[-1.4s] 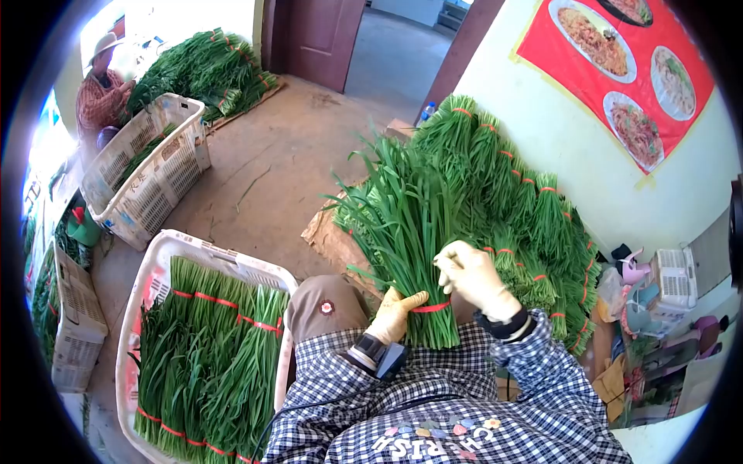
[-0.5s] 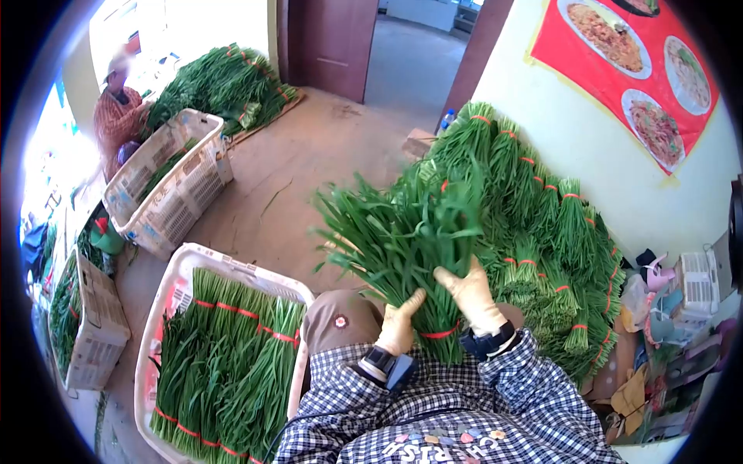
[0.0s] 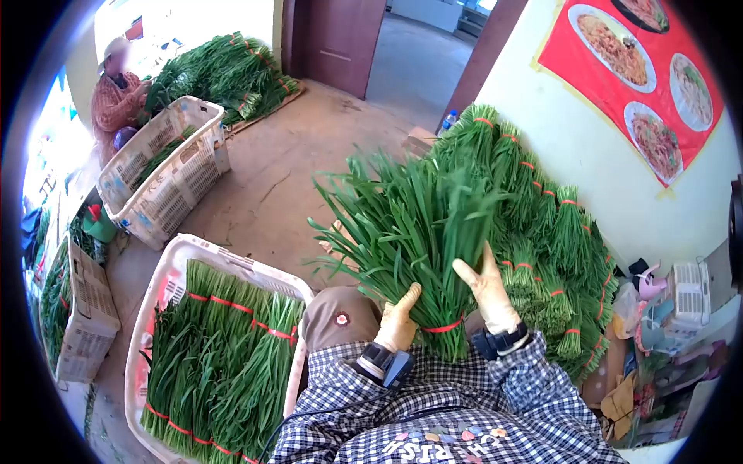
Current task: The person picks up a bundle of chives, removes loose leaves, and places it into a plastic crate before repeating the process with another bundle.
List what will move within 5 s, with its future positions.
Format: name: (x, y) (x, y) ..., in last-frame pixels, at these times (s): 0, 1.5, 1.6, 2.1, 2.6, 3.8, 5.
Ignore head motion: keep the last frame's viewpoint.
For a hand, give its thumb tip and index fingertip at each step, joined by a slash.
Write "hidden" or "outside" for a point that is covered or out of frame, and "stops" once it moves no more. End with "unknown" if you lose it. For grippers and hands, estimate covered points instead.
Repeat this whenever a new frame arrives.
chive bundle with red band: (418, 249) (426, 242) (424, 242) (281, 227) (245, 382) (282, 362) (240, 366)
left hand: (415, 282)/(416, 270) (427, 291)/(419, 268) (424, 290)/(419, 269) (305, 302)/(298, 273) (264, 427)/(257, 408) (268, 357)/(239, 327) (238, 410)/(211, 379)
right hand: (454, 262)/(472, 231) (444, 276)/(449, 252) (450, 282)/(461, 249) (342, 305)/(332, 240) (223, 359)/(207, 359) (251, 318)/(263, 313) (376, 251)/(370, 227)

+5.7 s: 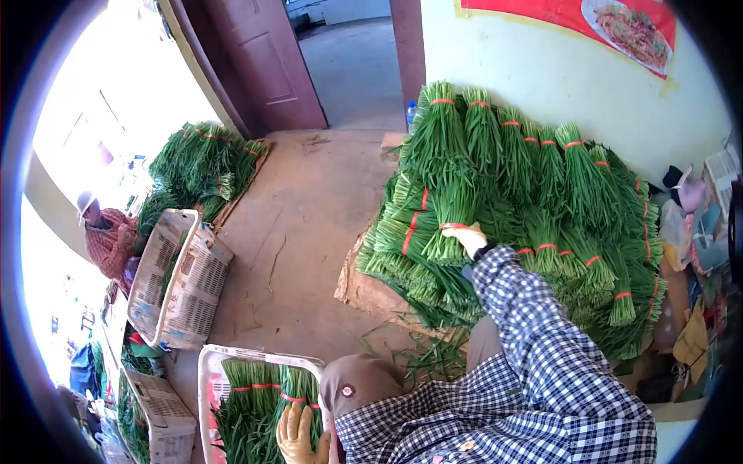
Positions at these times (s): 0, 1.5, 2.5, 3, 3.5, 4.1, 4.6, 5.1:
chive bundle with red band: (455, 213) (381, 317) (256, 366) (267, 371) (216, 432) (263, 422) (276, 422) (279, 422)
left hand: (328, 431)/(308, 407) (403, 361)/(399, 338) (302, 400)/(288, 386) (312, 400)/(304, 385) (233, 458)/(227, 446) (242, 439)/(207, 428) (285, 408)/(260, 403) (290, 439)/(259, 428)
right hand: (444, 228)/(467, 219) (392, 347)/(396, 311) (332, 387)/(285, 343) (328, 399)/(282, 356) (234, 404)/(198, 400) (259, 388)/(250, 388) (277, 391)/(264, 392) (274, 387)/(264, 387)

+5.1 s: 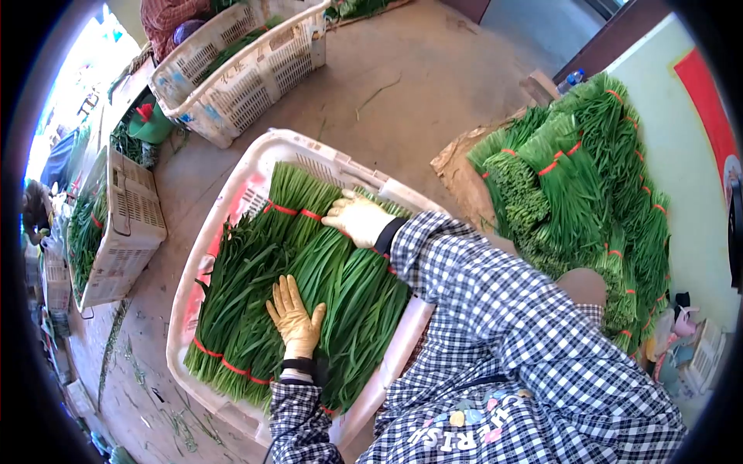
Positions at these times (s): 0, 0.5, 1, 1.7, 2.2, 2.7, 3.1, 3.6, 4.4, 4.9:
chive bundle with red band: (637, 317) (637, 317) (637, 317) (641, 321) (669, 344) (654, 301) (611, 254) (574, 226) (580, 239) (594, 255)
left hand: (325, 302)/(287, 274) (308, 312)/(281, 291) unknown
right hand: (346, 225)/(328, 220) (578, 245)/(579, 218) unknown

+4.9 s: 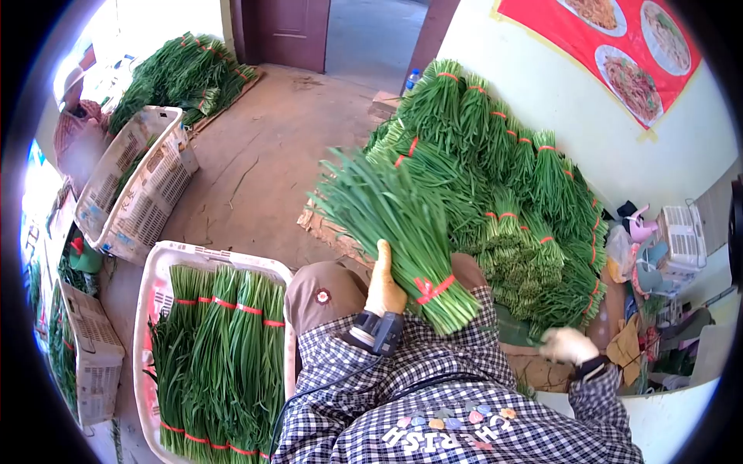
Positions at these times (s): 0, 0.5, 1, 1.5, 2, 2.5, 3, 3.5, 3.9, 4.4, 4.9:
chive bundle with red band: (401, 234) (405, 239) (387, 238) (387, 236) (405, 240) (406, 230) (425, 238) (449, 223) (478, 225) stops
left hand: (380, 239)/(405, 232) (403, 247)/(410, 238) (410, 245)/(406, 234) (420, 252)/(420, 234) (425, 255)/(419, 232) (421, 254)/(416, 237) (412, 257)/(408, 244) (432, 257)/(428, 237) (447, 248)/(436, 230) (413, 250)/(416, 237) (433, 234)/(437, 225)
right hand: (542, 337)/(543, 331) (449, 249)/(460, 218) (436, 217)/(451, 185) (409, 240)/(403, 226) (418, 240)/(413, 206) (439, 227)/(437, 206) (466, 262)/(463, 259) (551, 282)/(535, 271) (474, 226)/(471, 206) (494, 235)/(493, 225) (512, 240)/(514, 218)

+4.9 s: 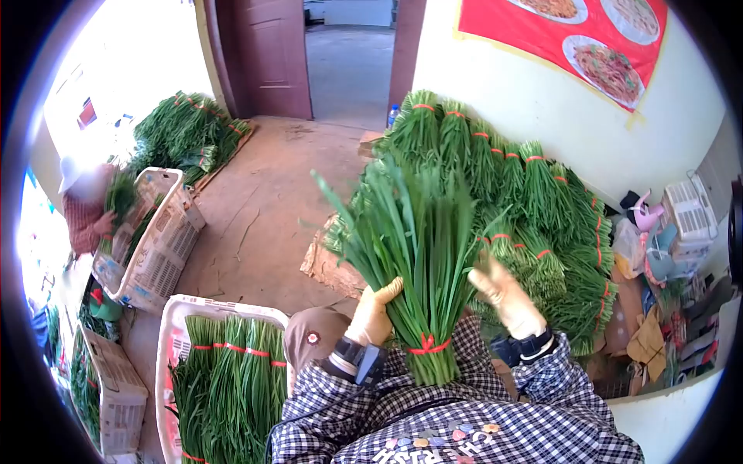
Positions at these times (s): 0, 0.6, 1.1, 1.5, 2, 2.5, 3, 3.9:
chive bundle with red band: (420, 269) (482, 291) (479, 295) (479, 294) (470, 292) stops
left hand: (399, 275)/(406, 264) (466, 305)/(441, 270) (456, 298)/(443, 279) stops
right hand: (472, 271)/(484, 244) (491, 306)/(485, 301) (493, 324)/(484, 316) (526, 312)/(530, 308) (483, 308)/(483, 300) (486, 297)/(490, 287) (487, 287)/(483, 292) (494, 273)/(484, 281)

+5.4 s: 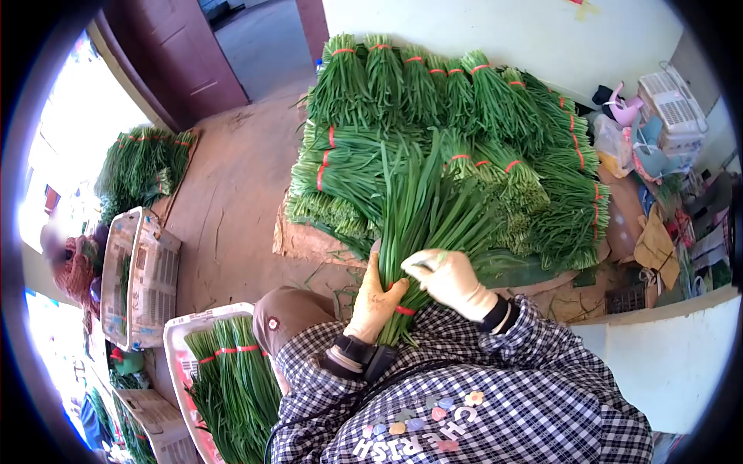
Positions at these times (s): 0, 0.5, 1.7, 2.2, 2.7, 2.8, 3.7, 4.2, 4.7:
chive bundle with red band: (423, 232) (426, 244) (425, 236) (426, 232) (430, 236) (436, 237) (490, 240) (480, 241) (472, 248)
left hand: (405, 277)/(375, 248) (403, 275)/(377, 246) (405, 276)/(378, 247) (406, 283)/(375, 246) (405, 280)/(376, 247) (407, 282)/(377, 240) (439, 294)/(427, 255) (432, 276)/(419, 255) (432, 278)/(417, 257)
right hand: (408, 267)/(407, 264) (405, 321)/(399, 318) (430, 265)/(430, 254) (428, 265)/(430, 261) (466, 325)/(478, 301) (467, 309)/(470, 289) (476, 267)/(465, 252) (590, 225)/(587, 217) (497, 225)/(496, 212)

